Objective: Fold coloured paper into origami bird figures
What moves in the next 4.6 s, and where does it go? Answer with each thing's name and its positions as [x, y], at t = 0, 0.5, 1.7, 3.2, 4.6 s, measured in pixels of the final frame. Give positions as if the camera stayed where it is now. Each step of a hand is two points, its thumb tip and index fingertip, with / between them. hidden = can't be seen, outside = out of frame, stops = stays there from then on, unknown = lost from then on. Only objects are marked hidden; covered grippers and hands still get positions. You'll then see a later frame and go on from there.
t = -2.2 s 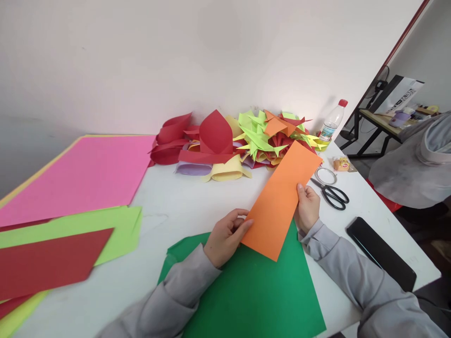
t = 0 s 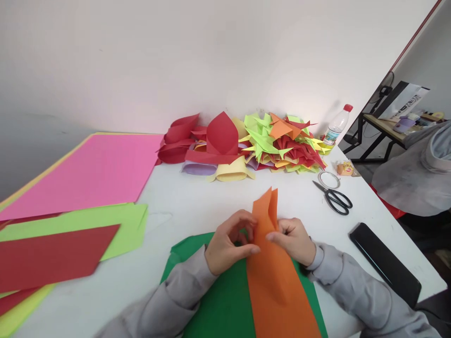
orange paper sheet: [276, 280] [262, 293] [258, 261] [259, 255] [259, 253]
left hand: [261, 244]/[254, 226] [264, 239]/[246, 239] [241, 234]/[252, 221] [255, 221]/[260, 207] [257, 221]/[258, 202]
right hand: [267, 234]/[286, 240] [247, 272]/[278, 260] [285, 211]/[286, 201] [275, 220]/[263, 218] [272, 225]/[262, 215]

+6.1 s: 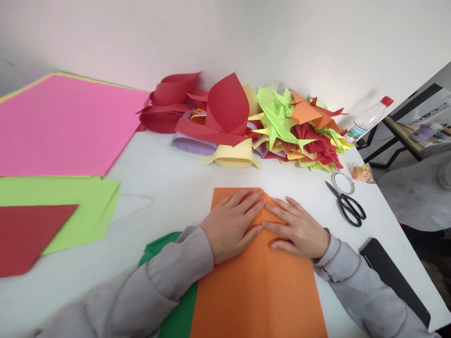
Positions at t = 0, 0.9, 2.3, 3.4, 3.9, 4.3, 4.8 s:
left hand: [260, 224]/[265, 201] [257, 234]/[262, 200] [246, 205]/[246, 190] [258, 220]/[262, 197] [262, 223]/[262, 194] [261, 224]/[262, 195] [259, 226]/[259, 192]

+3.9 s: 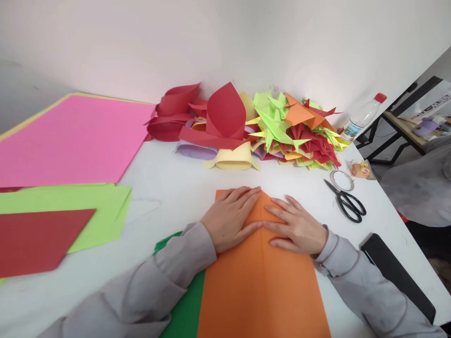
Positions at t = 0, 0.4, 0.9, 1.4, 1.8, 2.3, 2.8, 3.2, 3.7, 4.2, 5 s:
left hand: [262, 221]/[261, 194] [261, 222]/[261, 195] [259, 224]/[258, 193] [261, 224]/[264, 199] [262, 223]/[264, 198] [263, 223]/[263, 195] [262, 225]/[264, 197] [261, 224]/[264, 197] [260, 222]/[264, 196] [262, 223]/[266, 197] [262, 212]/[264, 193]
right hand: [271, 242]/[261, 223] [271, 242]/[262, 224] [271, 242]/[262, 225] [271, 243]/[263, 224] [271, 243]/[263, 224] [271, 244]/[263, 225] [268, 243]/[263, 209] [263, 242]/[264, 201] [300, 256]/[299, 222] [264, 215]/[266, 194] [290, 241]/[293, 220]

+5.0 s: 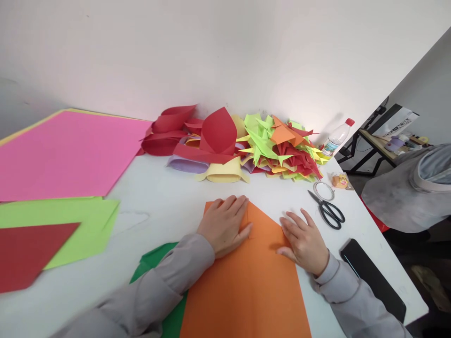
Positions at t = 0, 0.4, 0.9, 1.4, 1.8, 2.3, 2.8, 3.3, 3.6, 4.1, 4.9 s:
left hand: [249, 222]/[251, 204] [248, 221]/[250, 202] [248, 221]/[250, 202] [237, 209]/[225, 197] [224, 202]/[210, 207] [237, 220]/[244, 206] [227, 237]/[254, 224] [232, 242]/[251, 228] [231, 241]/[251, 232] [229, 242]/[251, 233] [228, 243]/[251, 236]
right hand: [275, 249]/[278, 229] [282, 245]/[281, 234] [261, 215]/[256, 208] [252, 217]/[246, 207] [249, 226]/[247, 207] [249, 224]/[247, 208] [256, 216]/[247, 208] [256, 215]/[247, 208] [253, 218]/[246, 207] [250, 224]/[245, 212] [250, 228]/[245, 212]

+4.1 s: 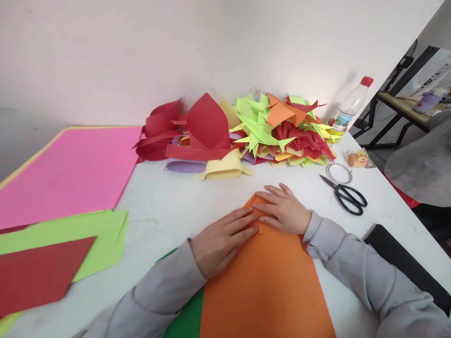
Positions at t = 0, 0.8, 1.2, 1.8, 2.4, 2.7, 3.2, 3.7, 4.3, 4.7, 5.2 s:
right hand: [259, 219]/[253, 206] [259, 223]/[252, 206] [256, 224]/[252, 199] [255, 219]/[256, 191] [254, 219]/[255, 191] [253, 219]/[254, 192] [253, 222]/[256, 190] [254, 222]/[252, 195] unknown

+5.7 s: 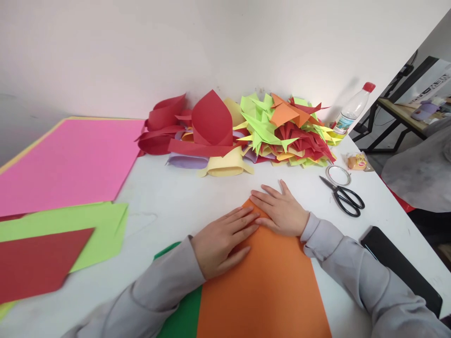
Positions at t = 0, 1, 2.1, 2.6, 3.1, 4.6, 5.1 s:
left hand: [245, 244]/[262, 223] [252, 256]/[258, 224] [241, 205]/[252, 196] [242, 206]/[250, 195] [236, 216]/[246, 205] [256, 225]/[259, 211] [257, 225]/[257, 199]
right hand: [254, 221]/[249, 198] [255, 222]/[250, 197] [254, 223]/[249, 197] [254, 225]/[247, 204] [254, 225]/[247, 204] [259, 225]/[254, 196] [266, 236]/[261, 211]

